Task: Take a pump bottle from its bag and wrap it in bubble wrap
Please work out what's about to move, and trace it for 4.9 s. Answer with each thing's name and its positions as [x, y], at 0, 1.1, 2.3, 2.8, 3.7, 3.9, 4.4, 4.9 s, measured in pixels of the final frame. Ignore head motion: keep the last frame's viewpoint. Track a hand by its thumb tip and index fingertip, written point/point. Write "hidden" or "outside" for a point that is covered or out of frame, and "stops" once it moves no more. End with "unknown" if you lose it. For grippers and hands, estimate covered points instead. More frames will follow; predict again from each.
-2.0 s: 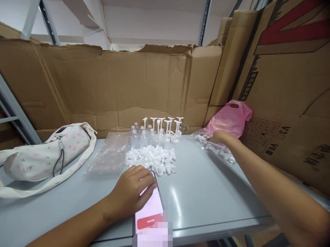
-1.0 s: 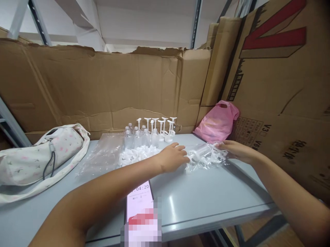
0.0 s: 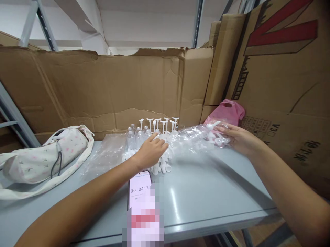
clear plastic bag: [196, 139] [177, 130] [179, 122] [184, 117] [173, 102] [190, 92] [201, 110] [191, 121]
clear ribbed pump bottle: [190, 139] [166, 132] [145, 133] [122, 126] [129, 126] [139, 130] [154, 157] [159, 170]
left hand: [157, 148]/[163, 150] [153, 142]/[156, 131] [126, 144]/[135, 135] [103, 138]/[107, 127] [118, 141]/[114, 141] [121, 147]/[118, 146] [135, 163]/[134, 164] [139, 170]/[137, 175]
right hand: [216, 129]/[213, 128] [196, 123]/[193, 117] [192, 127]/[190, 123] [188, 124]/[187, 124] [175, 111]/[172, 111] [192, 104]/[184, 103] [212, 115]/[209, 114] [204, 124]/[202, 122]

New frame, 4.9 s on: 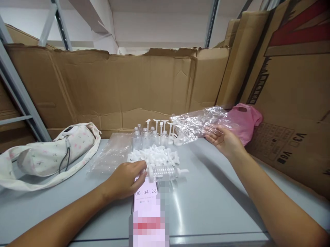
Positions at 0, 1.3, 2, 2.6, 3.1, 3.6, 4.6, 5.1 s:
clear plastic bag: [200, 124] [190, 132] [189, 131] [190, 132] [189, 132] [189, 133] [173, 146] [172, 137]
clear ribbed pump bottle: [165, 174] [167, 178] [167, 178] [171, 182] [176, 180] stops
left hand: [145, 172]/[143, 177] [147, 167]/[144, 169] [150, 163]/[148, 165] [148, 171]/[157, 174] [167, 183]/[172, 178] [168, 179]/[169, 177] [154, 158]/[151, 146] [152, 157]/[146, 155]
right hand: [216, 128]/[213, 126] [208, 134]/[204, 131] [207, 133]/[202, 131] [205, 134]/[201, 131] [207, 133]/[202, 131] [207, 133]/[203, 130] [191, 140]/[185, 139] [187, 141]/[182, 140]

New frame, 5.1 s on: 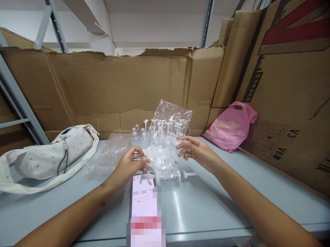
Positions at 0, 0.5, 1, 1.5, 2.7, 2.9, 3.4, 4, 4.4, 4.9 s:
clear plastic bag: [168, 137] [171, 140] [167, 145] [169, 173] [177, 194] [179, 198] [179, 199] [179, 200] [179, 201] [175, 200]
left hand: [148, 158]/[143, 156] [150, 158]/[148, 151] [143, 150]/[144, 147] [148, 157]/[144, 162] [151, 159]/[147, 165] [150, 158]/[145, 166] [146, 153]/[142, 159] [153, 163]/[151, 168] [148, 158]/[148, 164] [153, 163]/[152, 171]
right hand: [182, 141]/[178, 140] [182, 142]/[184, 145] [178, 147]/[182, 151] [177, 147]/[181, 155] [175, 150]/[180, 157] [174, 153]/[177, 160] [174, 149]/[176, 155] [171, 158]/[169, 156] [169, 163]/[170, 164] [170, 156]/[172, 161]

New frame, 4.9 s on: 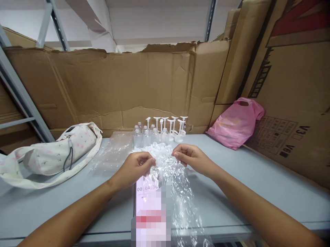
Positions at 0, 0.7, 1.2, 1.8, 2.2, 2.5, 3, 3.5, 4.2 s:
clear plastic bag: [179, 196] [180, 196] [187, 207] [191, 202] [198, 200] [199, 201] [196, 197] [190, 195] [184, 186]
left hand: [156, 159]/[155, 168] [154, 157]/[154, 164] [174, 158]/[171, 166] [178, 156]/[171, 164] [168, 153]/[161, 162] [163, 153]/[155, 163] [159, 147]/[148, 159] [159, 154]/[160, 168] [156, 153]/[159, 164]
right hand: [173, 153]/[175, 158] [175, 152]/[177, 158] [173, 160]/[177, 165] [180, 153]/[187, 159] [188, 147]/[194, 152] [187, 146]/[192, 151] [188, 144]/[192, 149] [186, 139]/[189, 147] [184, 144]/[186, 150]

